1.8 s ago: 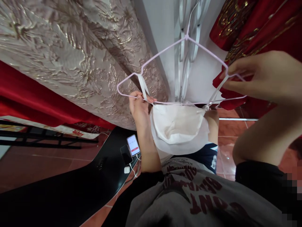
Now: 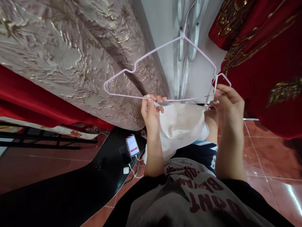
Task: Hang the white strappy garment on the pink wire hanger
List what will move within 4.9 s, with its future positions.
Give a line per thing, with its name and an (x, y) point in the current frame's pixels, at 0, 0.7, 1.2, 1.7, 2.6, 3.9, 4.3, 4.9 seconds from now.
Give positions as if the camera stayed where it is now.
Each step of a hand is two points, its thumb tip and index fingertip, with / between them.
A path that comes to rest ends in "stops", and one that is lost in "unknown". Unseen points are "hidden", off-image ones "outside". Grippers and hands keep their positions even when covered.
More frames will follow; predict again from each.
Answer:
pink wire hanger: (176, 68) (178, 68) (178, 69) (182, 69) (180, 69) (184, 70) (181, 70) (185, 70)
white strappy garment: (180, 126) (189, 121) (172, 127) (165, 125) (177, 127) (183, 127) (177, 125) (170, 124)
left hand: (149, 95)/(154, 101) (153, 97)/(157, 102) (142, 103)/(141, 95) (110, 98)/(100, 86) (146, 96)/(149, 99) (150, 94)/(153, 101) (154, 99)/(156, 100) (113, 99)/(112, 92)
right hand: (213, 94)/(214, 87) (264, 92)/(267, 78) (182, 107)/(180, 99) (186, 108)/(184, 102) (181, 110)/(180, 102) (228, 85)/(246, 58) (183, 107)/(180, 100) (191, 103)/(186, 101)

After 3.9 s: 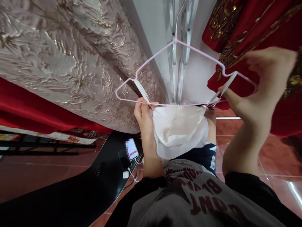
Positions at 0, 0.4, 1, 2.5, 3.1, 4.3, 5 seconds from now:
pink wire hanger: (178, 73) (175, 74) (180, 73) (175, 72) (180, 72) (180, 72) (183, 70)
white strappy garment: (179, 130) (174, 127) (167, 127) (174, 128) (169, 130) (180, 127) (175, 126)
left hand: (145, 98)/(149, 105) (149, 103)/(153, 103) (109, 104)/(108, 98) (150, 101)/(154, 102) (129, 84)/(135, 83) (139, 97)/(144, 104) (147, 105)/(156, 106)
right hand: (220, 87)/(236, 62) (180, 110)/(176, 103) (187, 105)/(182, 103) (184, 110)/(184, 106) (187, 110)/(191, 108) (212, 87)/(222, 74) (177, 107)/(172, 98)

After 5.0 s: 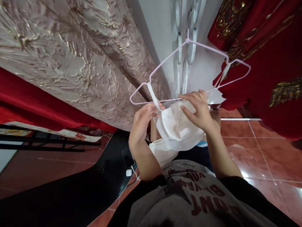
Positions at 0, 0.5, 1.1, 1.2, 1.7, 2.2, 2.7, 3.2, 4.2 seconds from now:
pink wire hanger: (189, 69) (184, 72) (183, 71) (183, 72) (182, 72) (181, 73) (182, 72) (185, 73) (178, 73)
white strappy garment: (179, 126) (170, 127) (179, 127) (179, 127) (179, 128) (181, 128) (185, 130) (170, 131) (174, 130)
left hand: (152, 105)/(161, 106) (140, 99)/(144, 97) (149, 99)/(156, 104) (148, 99)/(155, 104) (147, 99)/(155, 106) (143, 98)/(151, 107) (150, 99)/(157, 105) (118, 106)/(110, 103) (125, 91)/(119, 88)
right hand: (181, 107)/(177, 98) (177, 112)/(172, 100) (204, 103)/(206, 100) (202, 102)/(205, 101) (212, 98)/(210, 104) (234, 77)/(253, 62) (193, 102)/(193, 97) (191, 108)/(189, 100) (186, 104)/(182, 102)

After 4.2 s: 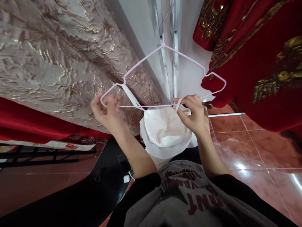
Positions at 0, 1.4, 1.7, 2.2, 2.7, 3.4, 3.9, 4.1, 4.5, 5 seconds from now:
pink wire hanger: (163, 76) (161, 76) (164, 75) (168, 76) (170, 74) (171, 73) (167, 74) (166, 74) (164, 77) (169, 75)
white strappy garment: (165, 132) (165, 133) (173, 128) (170, 133) (170, 130) (161, 134) (169, 130) (169, 129) (171, 132) (171, 132)
left hand: (111, 97)/(104, 95) (131, 103)/(134, 106) (131, 105)/(135, 108) (135, 103)/(139, 107) (139, 107)/(145, 106) (110, 105)/(104, 101) (131, 102)/(140, 109) (131, 103)/(140, 108) (126, 102)/(135, 109) (135, 105)/(144, 107)
right hand: (175, 106)/(171, 104) (173, 109)/(170, 104) (223, 94)/(234, 83) (208, 78)/(211, 70) (173, 108)/(170, 104) (175, 110)/(169, 108) (207, 93)/(212, 94) (195, 98)/(196, 101) (217, 72)/(223, 61) (178, 104)/(178, 97)

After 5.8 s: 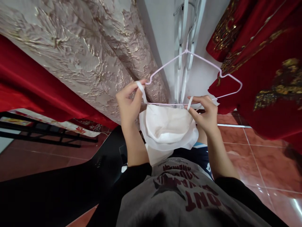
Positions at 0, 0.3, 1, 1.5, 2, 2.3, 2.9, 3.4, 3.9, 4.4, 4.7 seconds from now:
pink wire hanger: (184, 77) (185, 78) (186, 76) (181, 79) (175, 78) (175, 80) (184, 81) (184, 78) (182, 77) (178, 77) (178, 77)
white strappy garment: (168, 127) (175, 129) (184, 124) (179, 129) (178, 125) (178, 125) (179, 125) (179, 125) (175, 125) stops
left hand: (141, 86)/(144, 83) (144, 78)/(142, 84) (141, 93)/(144, 99) (140, 93)/(142, 98) (139, 93)/(142, 95) (137, 97)/(141, 95) (142, 97)/(140, 99) (145, 96)/(145, 98) (113, 90)/(124, 86) (151, 97)/(155, 102) (151, 96)/(154, 101)
right hand: (187, 106)/(187, 100) (187, 108)/(187, 99) (233, 96)/(251, 87) (216, 87)/(222, 82) (216, 81)/(219, 75) (220, 69)/(237, 78) (221, 91)/(217, 89) (185, 107)/(182, 103) (185, 105)/(180, 104) (196, 103)/(200, 92) (204, 92)/(205, 93)

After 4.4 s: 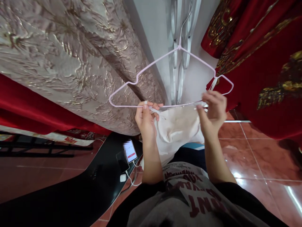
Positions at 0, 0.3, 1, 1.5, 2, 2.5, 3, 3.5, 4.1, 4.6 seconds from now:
pink wire hanger: (176, 77) (176, 77) (177, 77) (177, 78) (176, 77) (172, 78) (180, 80) (180, 77) (183, 79) (184, 82)
white strappy garment: (176, 129) (176, 129) (178, 130) (163, 132) (172, 131) (168, 133) (187, 126) (189, 126) (181, 136) (182, 148)
left hand: (146, 102)/(151, 106) (146, 101)/(150, 105) (151, 102)/(154, 104) (110, 104)/(100, 96) (133, 80)/(137, 86) (142, 98)/(142, 97) (151, 97)/(151, 100) (155, 102)/(152, 105) (150, 109)/(152, 106) (120, 103)/(129, 97)
right hand: (197, 105)/(200, 93) (205, 93)/(205, 93) (187, 106)/(185, 105) (187, 107)/(184, 104) (183, 109)/(178, 101) (179, 109)/(177, 101) (237, 92)/(241, 89) (224, 81)/(221, 68) (190, 116)/(183, 110) (192, 115)/(186, 113)

